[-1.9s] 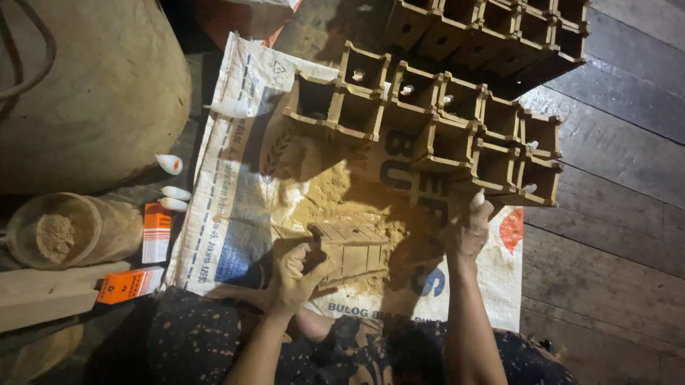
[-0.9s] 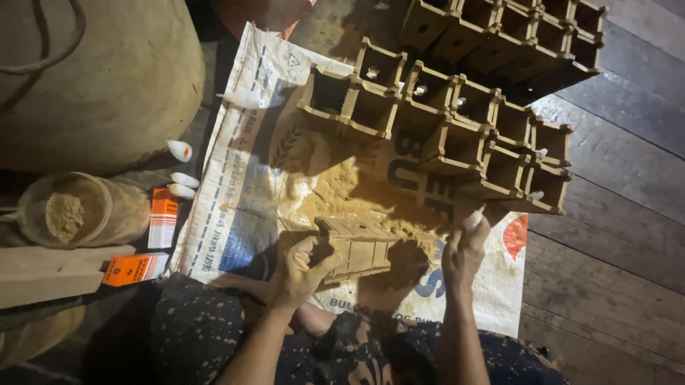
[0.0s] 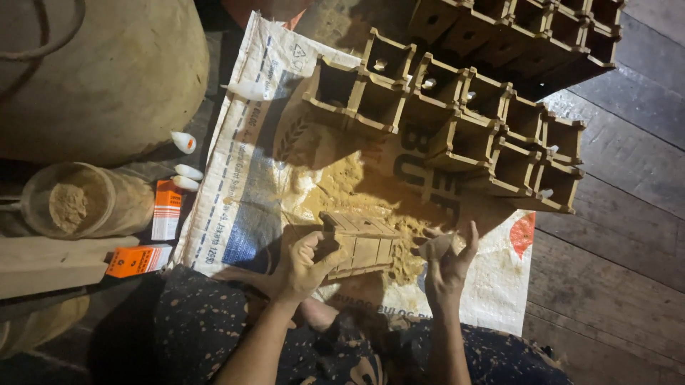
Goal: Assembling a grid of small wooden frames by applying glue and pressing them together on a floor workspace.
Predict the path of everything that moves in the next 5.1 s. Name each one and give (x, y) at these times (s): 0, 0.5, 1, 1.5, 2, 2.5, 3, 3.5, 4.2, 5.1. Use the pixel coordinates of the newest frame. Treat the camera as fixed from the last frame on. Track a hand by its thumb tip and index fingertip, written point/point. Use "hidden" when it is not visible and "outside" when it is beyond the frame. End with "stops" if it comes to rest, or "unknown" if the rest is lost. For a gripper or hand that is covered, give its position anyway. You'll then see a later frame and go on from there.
white glue bottle with orange label: (441, 245) (439, 241) (411, 256) (368, 261) (359, 258) (354, 255) (352, 255) (351, 257) (361, 250) (366, 250)
left hand: (361, 251)/(342, 237) (356, 254)/(341, 236) (344, 250)/(334, 247) (344, 251)/(342, 240) (346, 259)/(325, 232) (349, 253)/(343, 247) (342, 251)/(336, 250) (340, 251)/(337, 251) (340, 251)/(324, 229) (338, 253)/(341, 246)
right hand: (429, 245)/(467, 222) (431, 247)/(455, 237) (403, 258)/(409, 250) (363, 263)/(370, 248) (355, 258)/(361, 248) (351, 256)/(357, 248) (351, 256)/(356, 248) (349, 254)/(353, 249) (362, 252)/(364, 240) (365, 249)/(371, 242)

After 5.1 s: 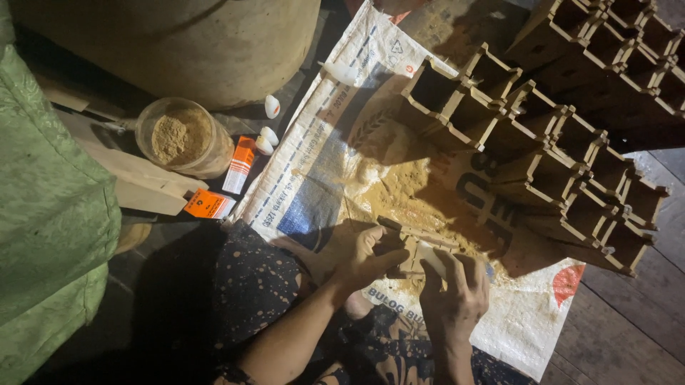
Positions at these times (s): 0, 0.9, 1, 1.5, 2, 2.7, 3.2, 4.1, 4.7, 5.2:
small wooden box frame: (415, 251) (412, 253) (410, 253) (412, 253) (412, 255) (413, 252) (409, 242) (402, 229) stops
white glue bottle with orange label: (430, 258) (431, 249) (429, 248) (435, 250) (433, 251) (435, 251) (546, 298) outside outside outside
left hand: (408, 254)/(408, 247) (400, 259)/(382, 228) (405, 254)/(398, 253) (402, 259)/(399, 238) (406, 254)/(402, 247) (406, 252)/(397, 243) (393, 238)/(390, 238) (383, 233)/(381, 223) (387, 234)/(378, 234) (384, 233)/(383, 224)
right hand: (429, 257)/(437, 251) (432, 257)/(438, 240) (434, 264)/(444, 238) (436, 256)/(443, 242) (436, 261)/(456, 246) (438, 257)/(449, 248) (555, 300)/(552, 291) outside outside outside

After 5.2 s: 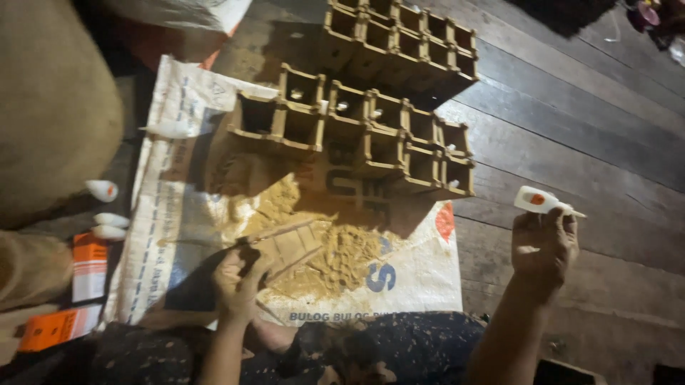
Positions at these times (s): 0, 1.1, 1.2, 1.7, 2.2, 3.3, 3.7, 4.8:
small wooden box frame: (283, 247) (255, 253) (257, 251) (271, 243) (277, 240) (342, 198) (349, 151) (343, 133)
white glue bottle with orange label: (538, 201) (124, 167) stops
left hand: (266, 258)/(263, 250) (274, 259)/(273, 245) (276, 255)/(273, 252) (269, 253)/(260, 243) (266, 259)/(280, 260) (217, 239)/(237, 230) (221, 237)/(237, 228) (235, 235)/(250, 239)
right hand: (561, 207)/(558, 204) (154, 168)/(151, 141) (173, 182)/(167, 161) (273, 278)/(278, 259) (278, 271)/(295, 267) (359, 200)/(363, 205) (370, 160)/(372, 164) (335, 158)/(331, 146)

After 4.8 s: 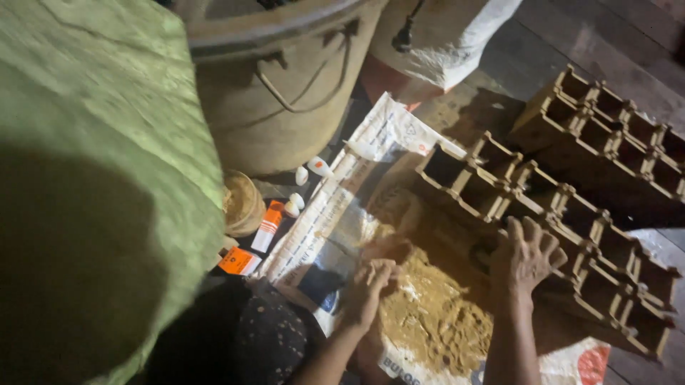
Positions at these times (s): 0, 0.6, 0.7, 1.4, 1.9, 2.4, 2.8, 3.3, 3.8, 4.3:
white glue bottle with orange label: (319, 167) (319, 167) (319, 167) (328, 163) (373, 142) (373, 147) (379, 123) (476, 83) (618, 75) hidden
white glue bottle: (363, 149) (361, 150) (363, 152) (345, 130) stops
left hand: (389, 267)/(395, 275) (382, 268)/(381, 260) (384, 268)/(386, 261) (388, 276)/(388, 270) (381, 277)/(385, 276) (394, 277)/(394, 269) (387, 288)/(394, 280) (394, 282)/(396, 278) (396, 285)/(397, 279) (400, 284)/(402, 282)
right hand: (501, 238)/(502, 225) (363, 158)/(360, 144) (363, 156)/(366, 147) (344, 163)/(340, 171) (308, 173)/(314, 163) (370, 182)/(377, 184) (386, 123)/(390, 126) (466, 93)/(465, 85) (628, 80)/(643, 67) (477, 135)/(490, 116)

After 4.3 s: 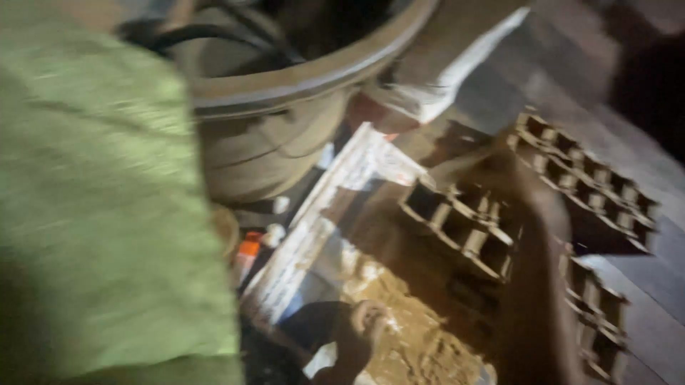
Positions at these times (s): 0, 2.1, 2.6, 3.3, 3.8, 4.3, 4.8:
small wooden box frame: (455, 228) (455, 228) (455, 228) (455, 228) (455, 225) (452, 276) (405, 333)
white glue bottle with orange label: (280, 204) outside outside outside stops
left hand: (383, 317)/(384, 314) (380, 322)/(378, 314) (376, 320)/(375, 314) (374, 319)/(373, 314) (367, 317)/(360, 303) (379, 312)/(375, 304) (398, 349)/(396, 345)
right hand: (462, 176)/(472, 157) outside outside outside (449, 252)/(456, 242) (453, 304)/(460, 295) (436, 368)/(447, 342)

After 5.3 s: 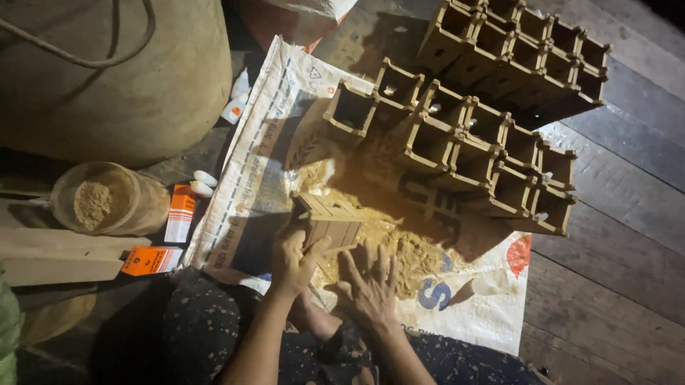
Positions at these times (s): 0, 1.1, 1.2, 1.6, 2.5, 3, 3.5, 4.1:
small wooden box frame: (330, 225) (363, 264) (364, 265) (360, 264) stops
left hand: (326, 239)/(309, 255) (353, 254)/(350, 251) (351, 253)/(350, 247) (341, 257)/(337, 255) (341, 258)/(336, 250) (341, 254)/(333, 243) (341, 255)/(332, 243) (348, 254)/(343, 250)
right hand: (331, 286)/(351, 249) (394, 274)/(396, 267) (387, 273)/(390, 266) (382, 264)/(393, 248) (380, 262)/(389, 250) (389, 255)/(390, 244) (383, 258)/(395, 236) (384, 236)/(385, 230)

